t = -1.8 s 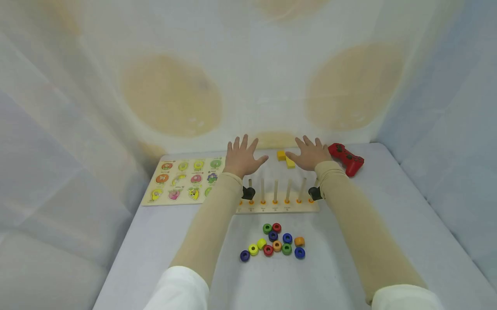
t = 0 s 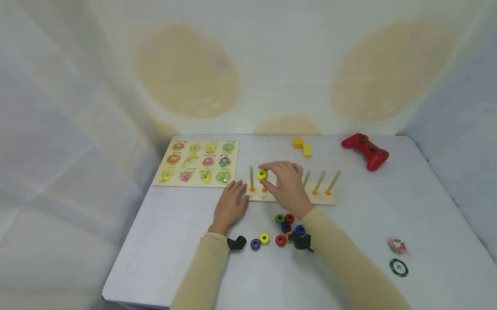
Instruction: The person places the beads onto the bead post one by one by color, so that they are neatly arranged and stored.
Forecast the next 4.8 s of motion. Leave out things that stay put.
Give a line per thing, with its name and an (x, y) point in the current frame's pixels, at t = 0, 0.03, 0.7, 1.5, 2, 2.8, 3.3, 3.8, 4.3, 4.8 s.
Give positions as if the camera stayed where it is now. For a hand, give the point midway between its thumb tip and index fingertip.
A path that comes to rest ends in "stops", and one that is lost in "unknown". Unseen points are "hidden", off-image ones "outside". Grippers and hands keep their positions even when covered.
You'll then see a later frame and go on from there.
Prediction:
yellow bead: (262, 175) (260, 171) (251, 179) (252, 188) stops
yellow bead: (264, 239) (264, 239) (264, 239) (264, 239) (266, 221) (252, 165) (252, 184) stops
red bead: (280, 240) (280, 240) (280, 240) (280, 240) (280, 240) (280, 240) (280, 240) (280, 240) (280, 239) (276, 175)
right hand: (261, 177) (259, 172) (252, 167) (265, 238) (267, 221) (254, 166) (256, 164) (274, 202) (279, 238) (276, 181)

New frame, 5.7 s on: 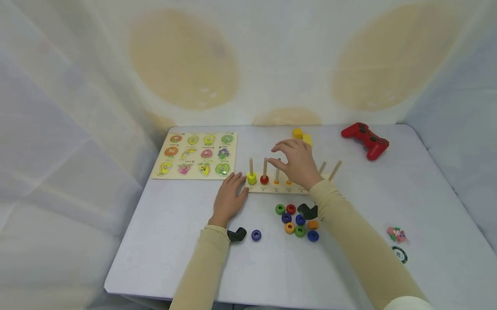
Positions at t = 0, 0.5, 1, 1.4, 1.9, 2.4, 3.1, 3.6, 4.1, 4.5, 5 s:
red bead: (291, 208) (291, 208) (291, 207) (292, 203) (276, 160) (266, 157) (265, 176) stops
purple bead: (287, 218) (287, 218) (287, 218) (287, 218) (287, 218) (287, 218) (287, 218) (287, 218) (285, 216) (291, 177) (280, 161)
right hand: (272, 157) (289, 198) (292, 209) (292, 204) (277, 163) (267, 159) (282, 169) (288, 218) (287, 217) (292, 180) (282, 158)

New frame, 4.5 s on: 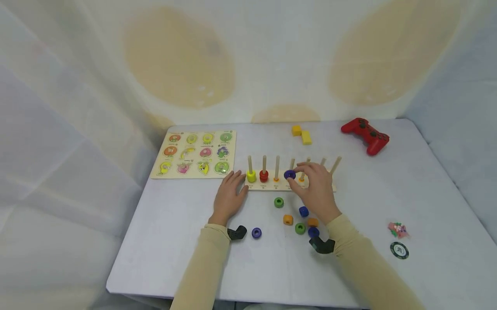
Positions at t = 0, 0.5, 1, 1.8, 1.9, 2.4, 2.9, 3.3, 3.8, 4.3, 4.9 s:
purple bead: (290, 175) (278, 159) (278, 166) (276, 178) stops
purple bead: (256, 232) (256, 232) (256, 232) (261, 218) (268, 203) (281, 156) (276, 174) stops
green bead: (279, 202) (279, 202) (279, 202) (279, 202) (279, 202) (279, 202) (279, 202) (279, 202) (279, 202) (280, 201) (296, 154)
right hand: (291, 178) (281, 157) (268, 187) (264, 218) (271, 204) (284, 158) (284, 155) (289, 159) (286, 193) (281, 201) (298, 155)

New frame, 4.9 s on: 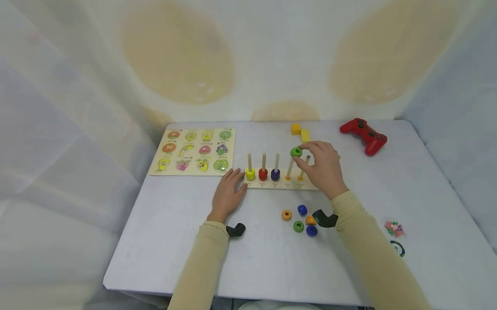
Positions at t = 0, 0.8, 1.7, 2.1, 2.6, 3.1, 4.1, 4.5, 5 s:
green bead: (296, 152) (288, 177) stops
green bead: (298, 226) (298, 226) (299, 226) (307, 173) (295, 154) (294, 155) (289, 173) stops
orange bead: (287, 215) (287, 215) (287, 215) (287, 215) (287, 215) (287, 215) (287, 215) (292, 202) (312, 155)
right hand: (298, 154) (304, 156) (299, 226) (306, 177) (296, 155) (296, 155) (288, 217) (295, 203) (314, 159)

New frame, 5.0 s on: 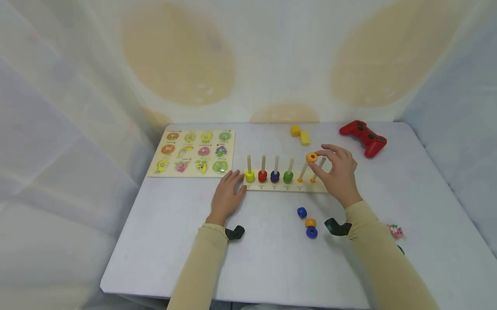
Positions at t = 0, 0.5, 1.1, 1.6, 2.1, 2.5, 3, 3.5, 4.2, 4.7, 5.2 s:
orange bead: (311, 158) (301, 179) stops
orange bead: (311, 223) (311, 223) (311, 223) (311, 223) (316, 183) (308, 157) (301, 176) stops
blue bead: (302, 213) (302, 213) (302, 213) (302, 213) (302, 213) (302, 213) (302, 213) (302, 211) (315, 201) (324, 157) (317, 172)
right hand: (313, 161) (312, 160) (318, 202) (313, 224) (315, 185) (308, 158) (313, 157) (298, 210) (316, 200) (323, 157) (323, 158)

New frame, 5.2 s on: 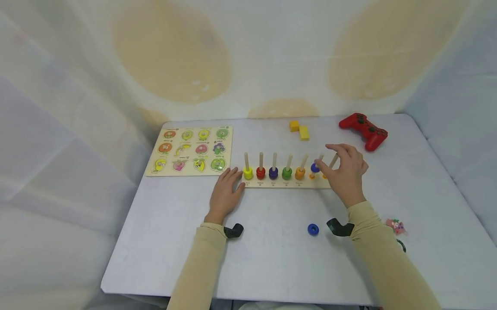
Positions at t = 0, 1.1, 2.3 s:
blue bead: (313, 229) (312, 228) (324, 153)
right hand: (322, 154) (313, 229) (325, 154)

